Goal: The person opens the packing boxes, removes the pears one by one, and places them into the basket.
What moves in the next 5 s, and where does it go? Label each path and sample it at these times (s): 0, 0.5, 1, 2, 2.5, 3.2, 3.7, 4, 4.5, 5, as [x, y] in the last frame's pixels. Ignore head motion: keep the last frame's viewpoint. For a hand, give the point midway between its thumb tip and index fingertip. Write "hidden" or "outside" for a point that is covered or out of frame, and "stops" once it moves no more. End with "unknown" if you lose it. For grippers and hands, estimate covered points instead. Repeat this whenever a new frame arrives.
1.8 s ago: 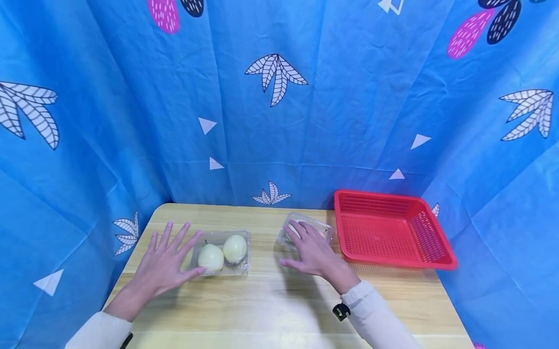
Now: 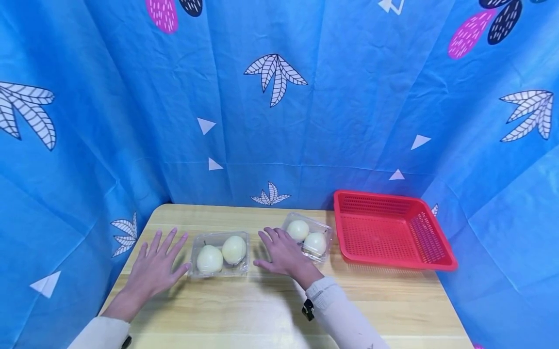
clear plastic box with two pears: [220, 254] [220, 254] [220, 254] [220, 254] [221, 254] [222, 254] [225, 256] [228, 259] [233, 262] [238, 264]
left hand: [183, 249] [184, 251] [183, 253] [184, 261] [185, 257] [185, 254] [191, 257] [193, 260] [198, 263] [204, 267]
right hand: [253, 247] [250, 246] [247, 249] [248, 256] [249, 254] [247, 247] [251, 249] [253, 249] [259, 253] [265, 256]

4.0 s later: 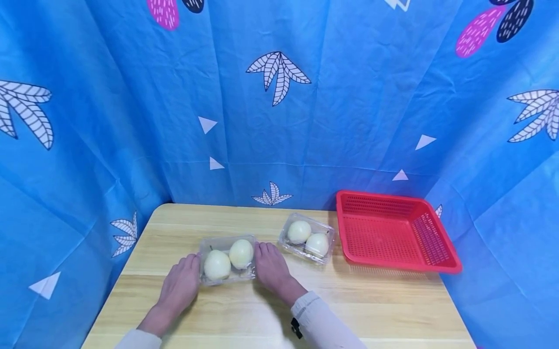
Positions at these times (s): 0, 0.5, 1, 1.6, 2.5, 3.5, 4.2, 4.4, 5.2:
clear plastic box with two pears: [229, 260] [234, 263] [240, 266] [247, 270] stops
left hand: [194, 260] [199, 264] [205, 268] [212, 272] [213, 273] [215, 285] [217, 292] [219, 294] [225, 299]
right hand: [254, 250] [261, 254] [266, 257] [273, 261] stops

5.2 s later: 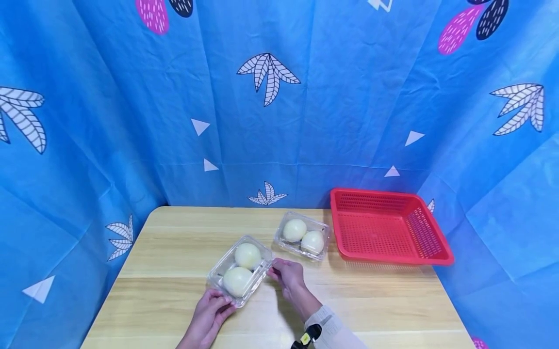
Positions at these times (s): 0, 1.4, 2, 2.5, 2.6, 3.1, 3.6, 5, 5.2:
left hand: [222, 298] [232, 292] [235, 294] [234, 297] [234, 298] [239, 296] [237, 295] [227, 292] [226, 293]
right hand: [269, 263] [251, 280] [251, 286] [249, 286] [250, 287] [252, 285] [251, 283] [265, 261] [264, 261]

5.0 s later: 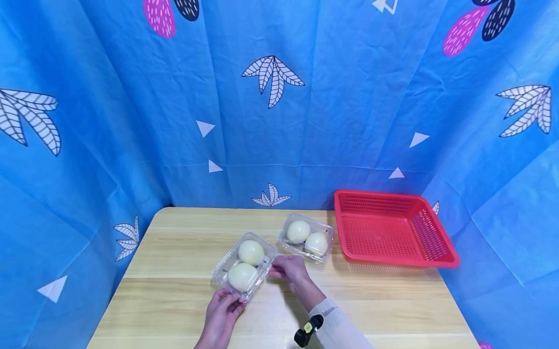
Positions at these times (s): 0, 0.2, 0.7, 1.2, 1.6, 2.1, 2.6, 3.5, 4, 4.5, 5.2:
left hand: [231, 293] [230, 293] [227, 291] [221, 287] [220, 283] [225, 278] [232, 278] [242, 280] stops
right hand: [269, 262] [268, 263] [263, 268] [268, 263] [264, 269] [261, 276] [258, 279] [254, 283] [261, 276] [263, 268] [261, 273]

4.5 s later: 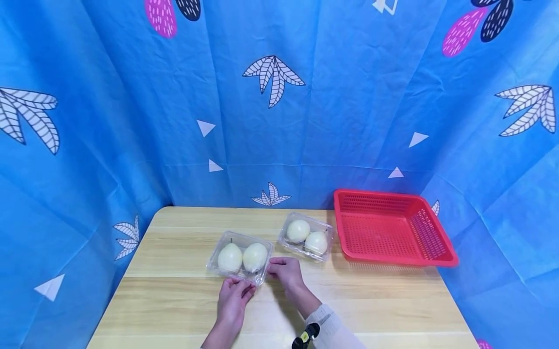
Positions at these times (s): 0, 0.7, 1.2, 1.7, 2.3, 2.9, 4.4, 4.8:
left hand: [242, 281] [243, 281] [242, 282] [243, 281] [243, 282] [243, 281] [213, 266] [211, 265]

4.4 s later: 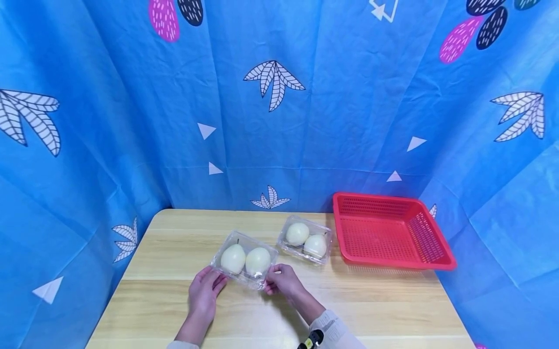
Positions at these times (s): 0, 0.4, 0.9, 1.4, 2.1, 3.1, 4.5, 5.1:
left hand: [212, 269] [209, 267] [210, 271] [211, 276] [209, 280] stops
right hand: [263, 279] [262, 276] [267, 269] [268, 260] [267, 236] [266, 230] [263, 246] [263, 253]

